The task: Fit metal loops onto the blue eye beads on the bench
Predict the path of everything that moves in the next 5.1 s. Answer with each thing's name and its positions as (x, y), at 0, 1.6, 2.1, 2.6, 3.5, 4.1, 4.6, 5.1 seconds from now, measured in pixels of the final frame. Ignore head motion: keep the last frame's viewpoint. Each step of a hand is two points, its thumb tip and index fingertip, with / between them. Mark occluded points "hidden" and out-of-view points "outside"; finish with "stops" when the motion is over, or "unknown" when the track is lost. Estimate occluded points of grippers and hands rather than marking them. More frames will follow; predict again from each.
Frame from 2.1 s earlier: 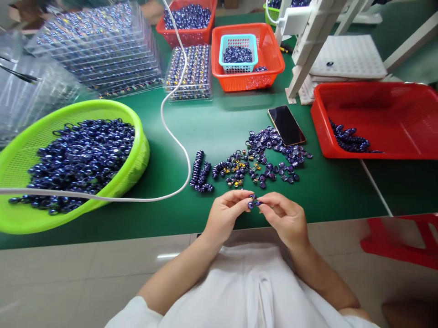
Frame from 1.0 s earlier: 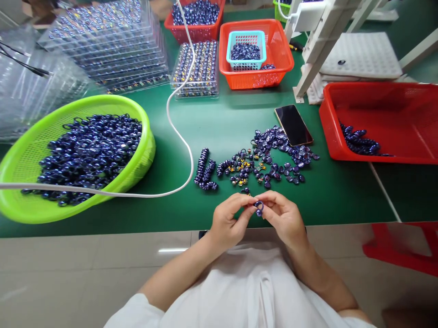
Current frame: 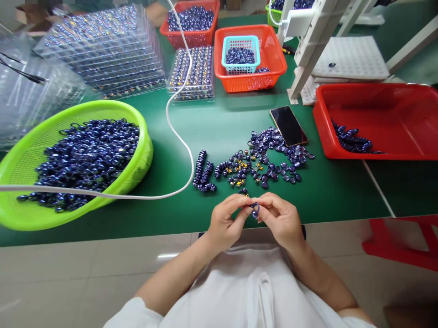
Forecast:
blue eye bead with loop: (255, 211) (255, 214) (231, 214) hidden hidden hidden hidden hidden
blue and gold eye bead: (244, 192) (244, 192) (244, 192) (242, 193) (254, 201) (254, 218) (254, 219) (253, 210)
left hand: (250, 208)/(256, 205) (264, 223)/(263, 209) (234, 219)/(233, 203) (113, 150)/(114, 140) (257, 207)/(255, 202) (256, 224)/(256, 220) (256, 221)/(257, 217) (216, 191)/(218, 182)
right hand: (256, 208)/(252, 204) (258, 219)/(250, 213) (242, 219)/(230, 206) (247, 194)/(241, 190) (261, 200)/(259, 200) (258, 220)/(251, 217) (258, 218)/(250, 215) (259, 211)/(257, 213)

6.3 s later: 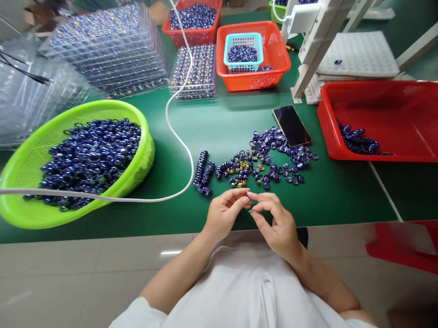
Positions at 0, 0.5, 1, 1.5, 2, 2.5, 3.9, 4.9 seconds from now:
left hand: (250, 198)/(250, 191) (254, 211)/(254, 201) (254, 220)/(259, 206) (255, 218)/(253, 209) (251, 213)/(259, 206) (252, 205)/(252, 200) (257, 211)/(258, 205) (253, 200)/(254, 198)
right hand: (255, 213)/(254, 213) (258, 206)/(257, 209) (253, 209)/(255, 213) (253, 209)/(256, 213) (254, 207)/(259, 212) (257, 204)/(254, 204) (258, 206)/(261, 209) (252, 218)/(248, 210)

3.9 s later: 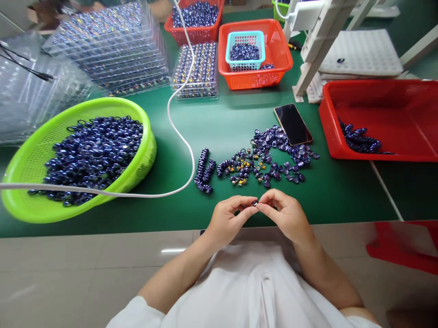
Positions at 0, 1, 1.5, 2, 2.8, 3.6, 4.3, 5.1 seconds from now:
left hand: (257, 209)/(258, 202) (254, 198)/(254, 196) (254, 199)/(254, 194) (256, 202)/(256, 198) (256, 206)/(259, 201) (256, 210)/(262, 203) (257, 210)/(259, 208) (255, 201)/(256, 198)
right hand: (258, 204)/(261, 207) (252, 215)/(248, 208) (253, 213)/(254, 205) (267, 210)/(261, 206) (265, 211)/(259, 209) (266, 209)/(259, 206) (261, 207)/(260, 209) (296, 184)/(292, 180)

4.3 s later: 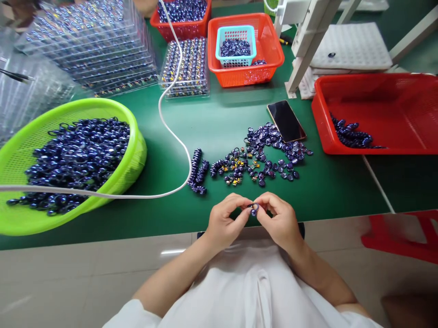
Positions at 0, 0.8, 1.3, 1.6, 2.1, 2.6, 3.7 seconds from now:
blue and gold eye bead: (254, 210) (249, 203) (249, 205) (247, 205) (251, 206) (253, 212) (250, 210)
left hand: (251, 210)/(253, 208) (249, 201)/(250, 198) (249, 202)/(247, 196) (246, 202)/(246, 197) (246, 206)/(251, 201) (248, 211)/(251, 206) (248, 205)/(247, 207)
right hand: (256, 206)/(254, 208) (290, 181)/(286, 177) (256, 206)/(254, 201) (254, 206)/(252, 204) (255, 204)/(253, 201) (252, 208)/(248, 203) (254, 209)/(250, 201)

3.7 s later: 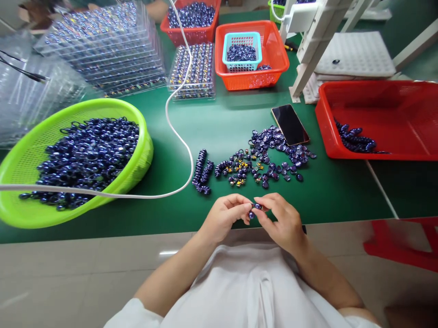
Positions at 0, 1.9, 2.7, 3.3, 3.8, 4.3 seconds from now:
left hand: (253, 205)/(251, 208) (154, 176)/(135, 159) (251, 213)/(256, 208) (254, 208)/(257, 207) (253, 210)/(257, 214) (246, 218)/(250, 214)
right hand: (258, 210)/(255, 202) (260, 182)/(258, 179) (256, 209)/(255, 210) (258, 210)/(257, 211) (255, 211)/(255, 212) (258, 214)/(254, 216)

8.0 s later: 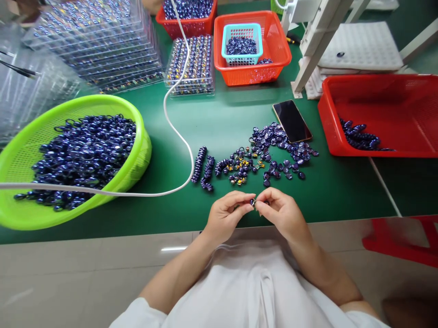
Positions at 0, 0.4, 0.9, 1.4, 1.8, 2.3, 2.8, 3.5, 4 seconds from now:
right hand: (256, 202)/(258, 205) (255, 204)/(260, 207) (255, 203)/(254, 202) (260, 209)/(257, 208) (260, 205)/(256, 205) (262, 202)/(260, 204) (258, 199)/(262, 202) (266, 213)/(252, 214) (266, 210)/(262, 206)

